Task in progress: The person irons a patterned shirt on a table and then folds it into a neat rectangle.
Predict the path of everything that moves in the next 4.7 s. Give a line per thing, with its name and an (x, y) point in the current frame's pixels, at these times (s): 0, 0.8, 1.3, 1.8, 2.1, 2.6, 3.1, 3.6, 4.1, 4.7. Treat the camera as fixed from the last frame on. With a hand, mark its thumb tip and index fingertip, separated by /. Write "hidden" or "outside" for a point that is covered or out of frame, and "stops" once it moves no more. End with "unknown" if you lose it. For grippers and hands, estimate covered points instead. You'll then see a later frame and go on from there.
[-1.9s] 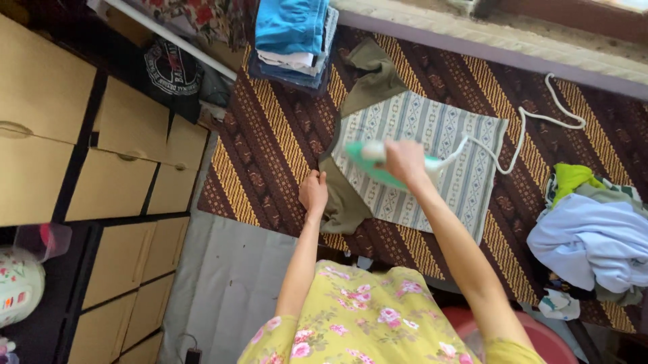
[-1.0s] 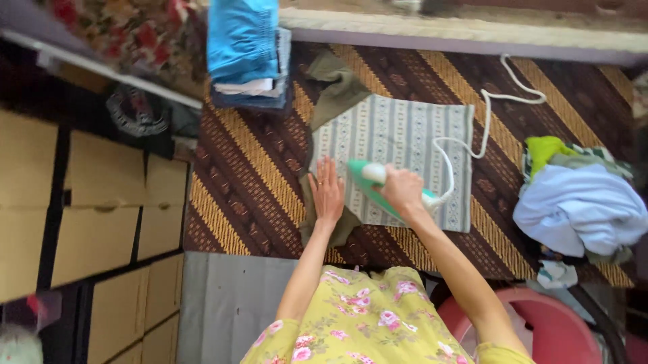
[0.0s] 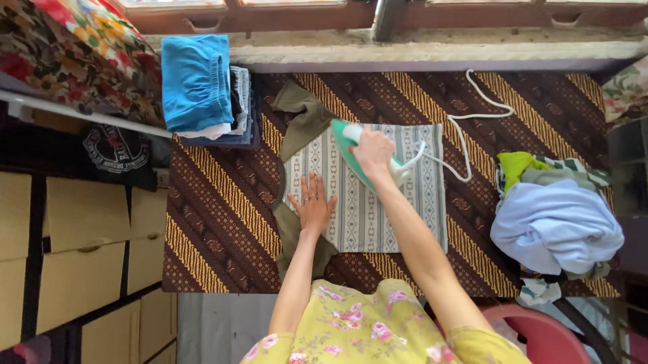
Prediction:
teal and white iron: (364, 154) (420, 197) (434, 175) (444, 153) (435, 188) (408, 155) (385, 221) (362, 194) (341, 197) (390, 219)
left hand: (335, 196)/(317, 174) (370, 195)/(357, 172) (369, 191)/(356, 168) (370, 192)/(358, 169) (364, 196)/(355, 175) (344, 218)/(328, 202) (325, 228)/(305, 216) (296, 239)/(276, 232) (301, 238)/(288, 224) (297, 239)/(282, 223)
right hand: (347, 151)/(365, 139) (410, 186)/(434, 185) (428, 164)/(448, 163) (441, 136)/(463, 137) (429, 178)/(443, 172) (394, 147)/(405, 139) (377, 233)/(382, 213) (349, 193)/(360, 179) (330, 198)/(336, 184) (378, 224)/(382, 209)

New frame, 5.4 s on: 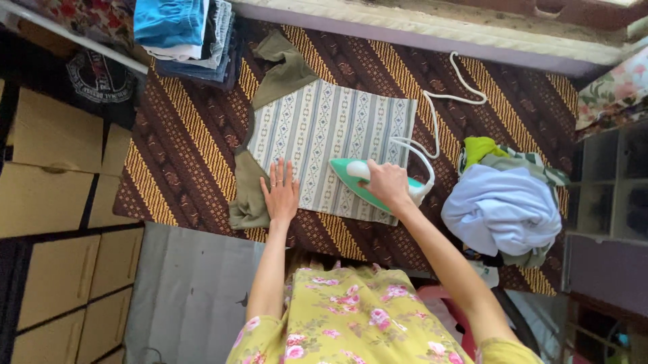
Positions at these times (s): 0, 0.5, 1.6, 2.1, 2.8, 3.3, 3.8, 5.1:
teal and white iron: (372, 183) (371, 166) (310, 133) (382, 148) (455, 110) (466, 130) (461, 128) (461, 128)
left hand: (297, 180)/(288, 159) (293, 181)/(287, 161) (268, 167)/(256, 148) (320, 153)/(319, 130) (340, 159)/(333, 135) (340, 168)/(338, 145) (322, 190)/(323, 168) (332, 163)/(331, 140)
right hand: (358, 186)/(371, 173) (359, 160)/(371, 155) (308, 128)/(326, 122) (377, 136)/(397, 141) (447, 109)/(471, 114) (459, 141)/(466, 146) (395, 174)/(416, 173) (350, 158)/(373, 140)

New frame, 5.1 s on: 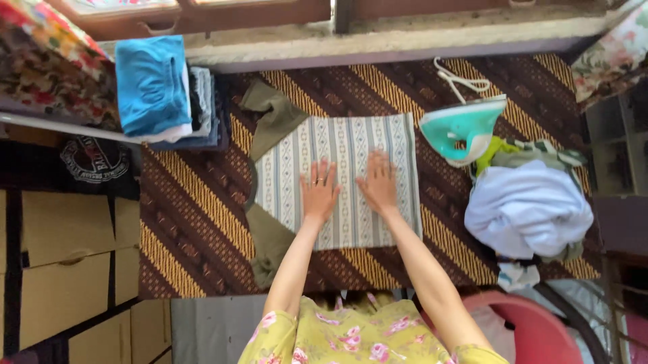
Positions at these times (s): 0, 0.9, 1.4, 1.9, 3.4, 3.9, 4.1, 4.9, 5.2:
patterned shirt with olive sleeves: (329, 182) (333, 184) (331, 198) (330, 203) (339, 171) (332, 170) (334, 170) (327, 169) (330, 167)
left hand: (339, 184)/(333, 163) (282, 126)/(282, 125) (286, 207)/(286, 202) (289, 231)/(292, 223) (295, 147)/(292, 142) (353, 178)/(328, 150) (357, 185)/(330, 150) (350, 203)/(348, 170) (350, 199)/(352, 176)
right hand: (356, 175)/(374, 151) (389, 127)/(387, 111) (402, 198)/(402, 194) (405, 223)/(401, 214) (409, 137)/(414, 138) (409, 145)/(413, 151) (417, 138)/(422, 146) (414, 158)/(421, 159) (416, 158)/(426, 153)

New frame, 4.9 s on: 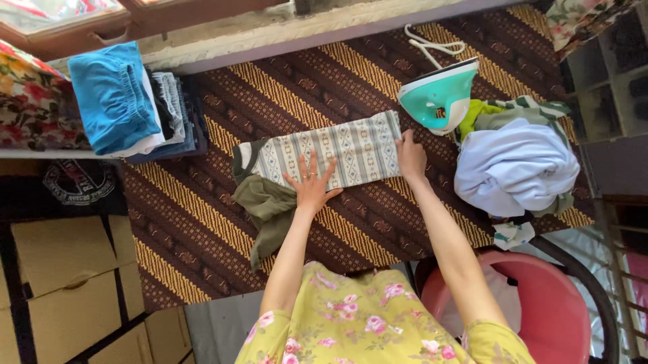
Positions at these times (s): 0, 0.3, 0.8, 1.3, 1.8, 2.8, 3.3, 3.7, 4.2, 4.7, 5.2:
teal and white iron: (439, 97) (439, 97) (439, 97) (439, 97) (439, 97) (434, 76) (307, 177) (300, 180) (295, 177) (298, 167) (311, 177)
left hand: (342, 193)/(334, 160) (341, 189)/(340, 165) (347, 173)/(323, 137) (346, 175)/(321, 136) (330, 163)/(312, 143) (284, 178)/(271, 165) (258, 194)/(240, 182) (236, 179)/(229, 181) (244, 176)/(242, 162) (276, 173)/(258, 153) (278, 174)/(258, 153)
right hand: (398, 138)/(405, 138) (400, 137)/(409, 131) (389, 113)/(394, 119) (398, 106)/(399, 114) (324, 166)/(319, 140) (432, 90)/(445, 78) (299, 176)/(309, 161) (285, 181)/(295, 165) (284, 175)/(298, 163) (287, 155)/(302, 150) (298, 166)/(316, 160)

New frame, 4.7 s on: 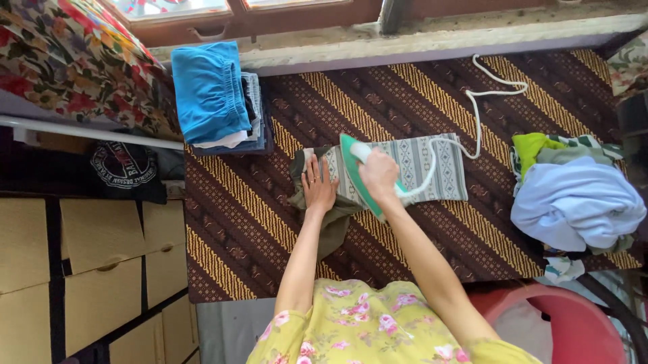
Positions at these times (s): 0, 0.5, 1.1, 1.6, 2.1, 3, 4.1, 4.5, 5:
teal and white iron: (369, 174) (381, 186) (415, 173) (447, 175) (466, 178) (462, 172) (372, 186) (361, 171) (441, 183)
left hand: (338, 177)/(323, 155) (340, 178)/(324, 155) (373, 176)/(361, 154) (395, 175)/(381, 154) (416, 175)/(406, 152) (401, 179)/(388, 155) (331, 187)/(327, 162) (331, 187)/(328, 163) (364, 177)/(365, 154)
right hand: (359, 161)/(373, 159) (370, 173)/(387, 170) (408, 157)/(426, 156) (442, 159)/(461, 160) (464, 161)/(482, 164) (456, 157)/(469, 158) (359, 175)/(375, 170) (351, 159)/(367, 153) (434, 166)/(452, 164)

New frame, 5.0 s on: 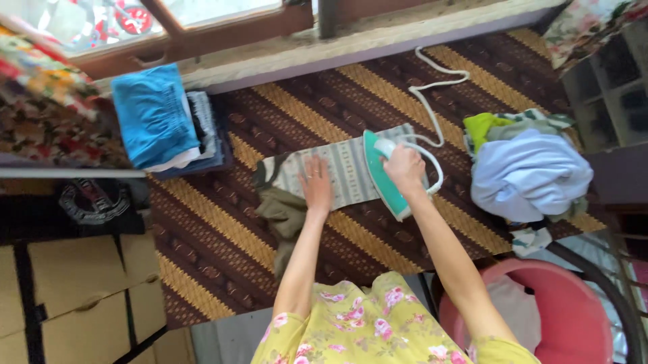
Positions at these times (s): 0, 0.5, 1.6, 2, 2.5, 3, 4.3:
teal and white iron: (390, 173) (441, 120) (438, 124) stops
left hand: (323, 180)/(319, 157) (367, 172)/(359, 151) (320, 197)/(315, 178) (250, 226)/(241, 214) (264, 206)/(254, 193) (291, 199)/(281, 184) (281, 185)/(274, 184)
right hand: (382, 158)/(398, 154) (429, 119)/(444, 105) (386, 168)/(396, 157) (281, 209)/(284, 198) (275, 204)/(273, 189) (362, 166)/(369, 163) (356, 168)/(360, 151)

